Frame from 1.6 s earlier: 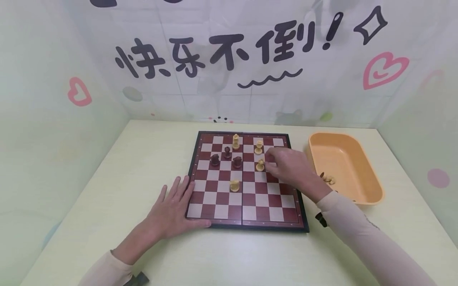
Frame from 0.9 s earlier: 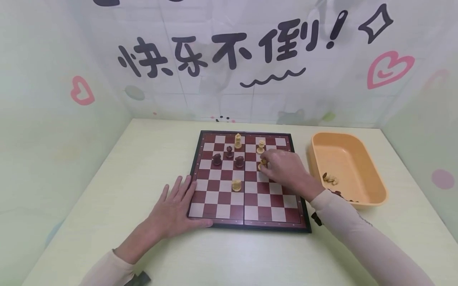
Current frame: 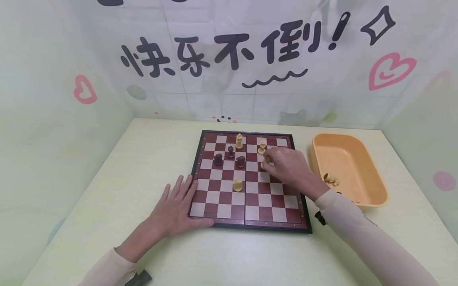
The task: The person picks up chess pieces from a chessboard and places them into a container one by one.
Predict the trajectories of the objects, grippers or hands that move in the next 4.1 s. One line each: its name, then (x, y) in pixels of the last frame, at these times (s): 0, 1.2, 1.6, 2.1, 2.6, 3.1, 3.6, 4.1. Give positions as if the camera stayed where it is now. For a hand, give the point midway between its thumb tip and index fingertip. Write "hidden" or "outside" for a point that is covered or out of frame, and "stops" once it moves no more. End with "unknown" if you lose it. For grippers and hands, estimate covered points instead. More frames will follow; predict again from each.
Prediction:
cream chess pawn: (265, 164) (275, 160) (281, 159) (290, 159) (298, 157) (308, 156) (323, 153) (334, 156)
right hand: (257, 161) (266, 161) (271, 162) (280, 160) (287, 159) (296, 157) (312, 155) (324, 157)

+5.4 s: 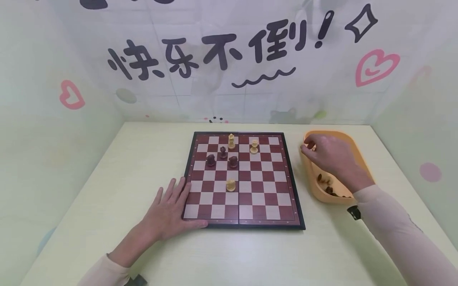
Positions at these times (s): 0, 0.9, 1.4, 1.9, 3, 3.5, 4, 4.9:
right hand: (298, 147) (271, 148) (261, 143) (251, 142) (246, 143) (246, 145) stops

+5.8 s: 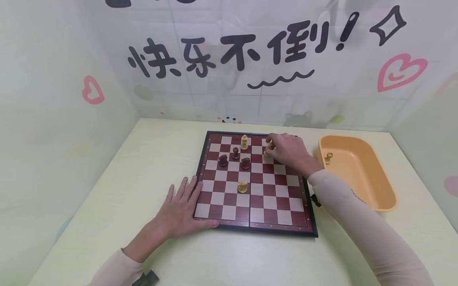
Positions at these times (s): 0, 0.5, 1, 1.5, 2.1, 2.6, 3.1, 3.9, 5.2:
tall cream chess piece: (268, 149) (268, 148) (269, 150) (269, 150) (274, 145) (281, 145) (286, 147) (300, 148) (332, 150)
right hand: (260, 146) (261, 144) (261, 147) (261, 147) (266, 144) (273, 145) (278, 146) (292, 146) (322, 148)

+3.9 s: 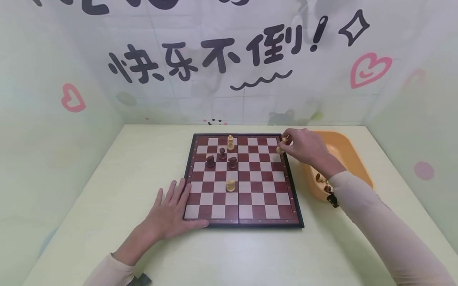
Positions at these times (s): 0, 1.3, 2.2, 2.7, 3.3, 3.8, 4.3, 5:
tall cream chess piece: (282, 145) (312, 145) (317, 159) stops
right hand: (275, 143) (302, 143) (314, 147) (300, 145) (250, 173) (232, 180) (225, 184) (221, 185)

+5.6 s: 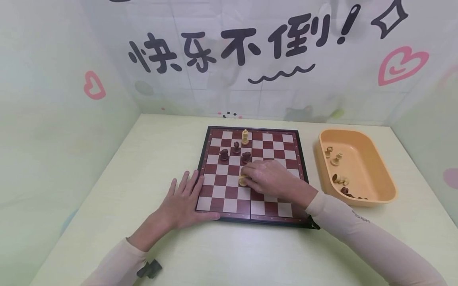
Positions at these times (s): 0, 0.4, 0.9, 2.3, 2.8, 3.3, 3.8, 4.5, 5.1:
cream chess knight: (243, 180) (242, 177) (246, 177) (266, 184) (278, 186) (297, 185) (314, 187) (340, 181) (348, 178)
right hand: (235, 179) (235, 175) (238, 175) (260, 183) (271, 186) (292, 183) (308, 183) (336, 181) (343, 178)

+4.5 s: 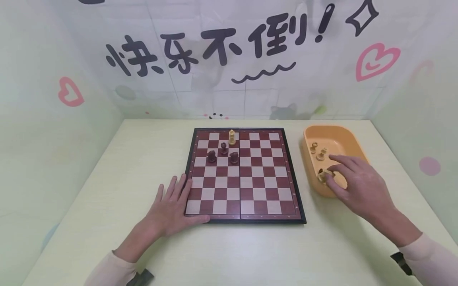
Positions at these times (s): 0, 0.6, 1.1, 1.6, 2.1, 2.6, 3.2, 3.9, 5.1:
cream chess knight: (325, 176) (333, 172) (333, 175) (334, 181) stops
right hand: (321, 175) (328, 172) (329, 169) (329, 167) (324, 164) (311, 162) (287, 158) (257, 154) (235, 150)

